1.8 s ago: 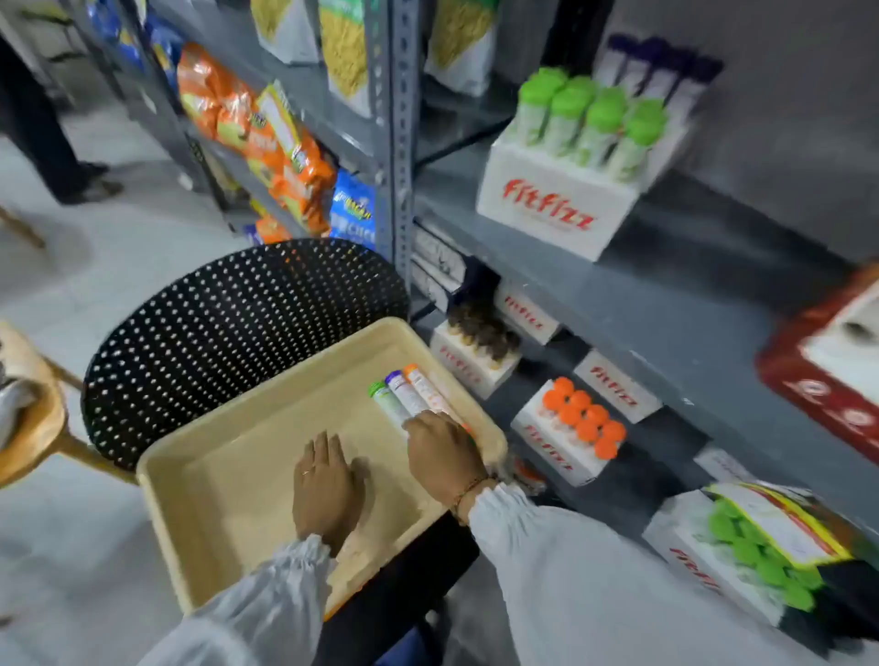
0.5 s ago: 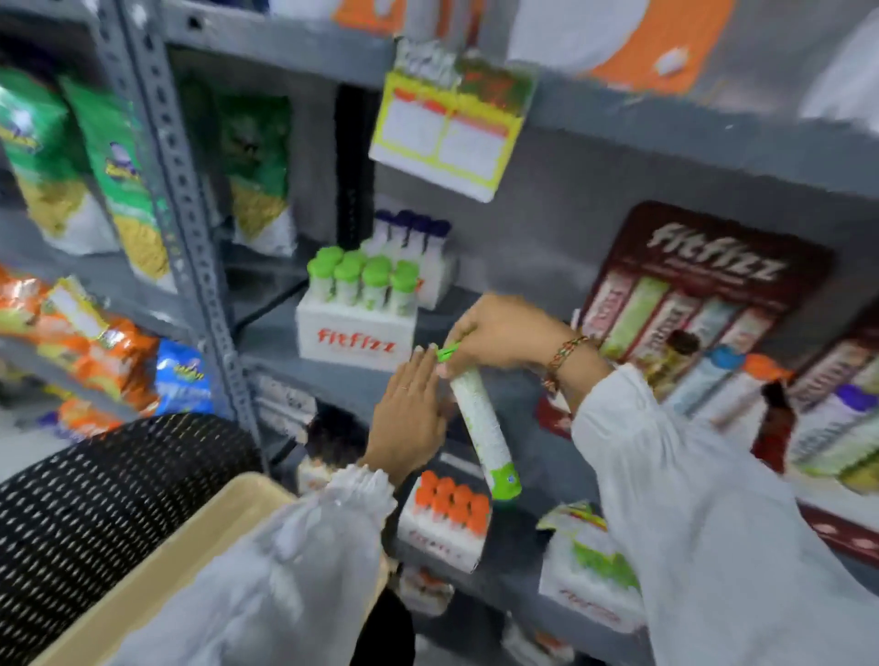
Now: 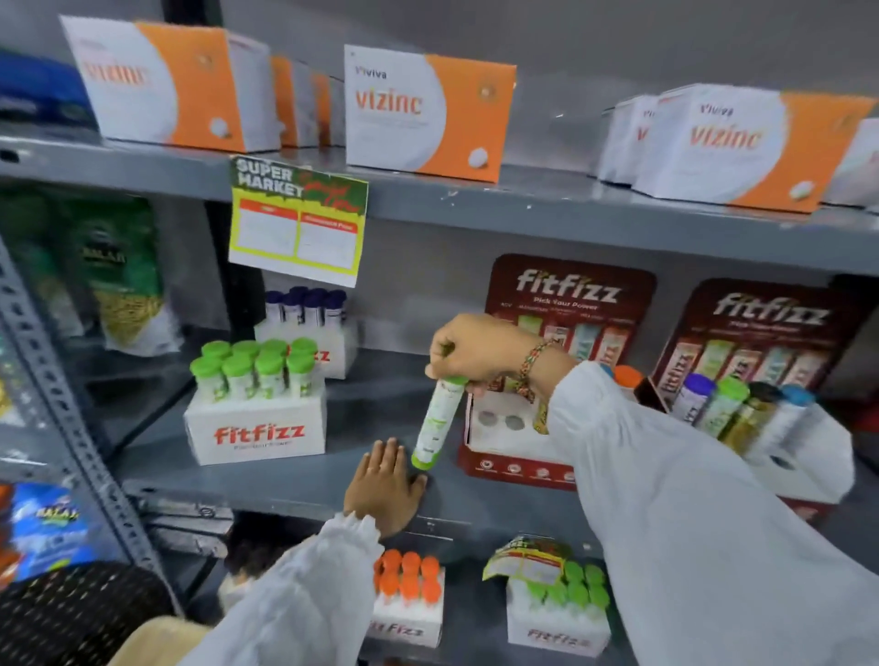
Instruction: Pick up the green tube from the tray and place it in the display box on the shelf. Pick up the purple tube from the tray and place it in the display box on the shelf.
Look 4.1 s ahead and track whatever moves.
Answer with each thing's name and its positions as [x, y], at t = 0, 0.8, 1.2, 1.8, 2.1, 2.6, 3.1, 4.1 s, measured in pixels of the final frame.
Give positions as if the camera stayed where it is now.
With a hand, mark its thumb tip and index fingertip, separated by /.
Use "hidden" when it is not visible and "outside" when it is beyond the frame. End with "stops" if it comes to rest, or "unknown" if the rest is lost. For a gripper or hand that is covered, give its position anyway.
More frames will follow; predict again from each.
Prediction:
green-capped tube: [438, 422] [487, 389] [525, 384] [521, 388] [524, 398] stops
purple-capped tube: outside outside outside outside outside outside outside [470, 401]
left hand: [421, 472]/[399, 438] [446, 464]/[426, 430] [448, 464]/[427, 432] [449, 464]/[427, 432] [376, 495]/[368, 465] outside outside [434, 465]/[405, 436]
right hand: [430, 369]/[439, 376] [486, 347]/[479, 333] [521, 331]/[524, 326] [529, 343]/[528, 332] [402, 412]/[384, 399] outside outside [470, 375]/[455, 356]

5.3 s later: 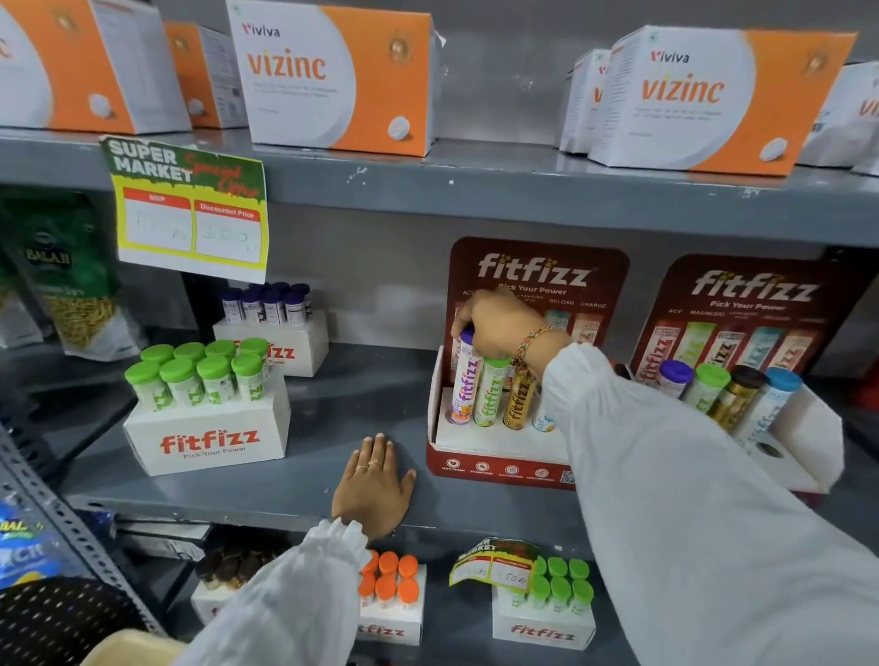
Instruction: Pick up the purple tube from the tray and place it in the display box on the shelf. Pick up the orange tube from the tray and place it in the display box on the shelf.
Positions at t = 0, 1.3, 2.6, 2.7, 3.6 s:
orange-capped tube: hidden outside [380, 420] [398, 406] [417, 417]
left hand: [411, 464]/[390, 432] outside [364, 457]/[358, 424] [392, 460]/[379, 425] [398, 462]/[391, 435]
right hand: [477, 340]/[450, 332] outside [372, 377]/[365, 370] [387, 373]/[402, 360] [408, 366]/[416, 363]

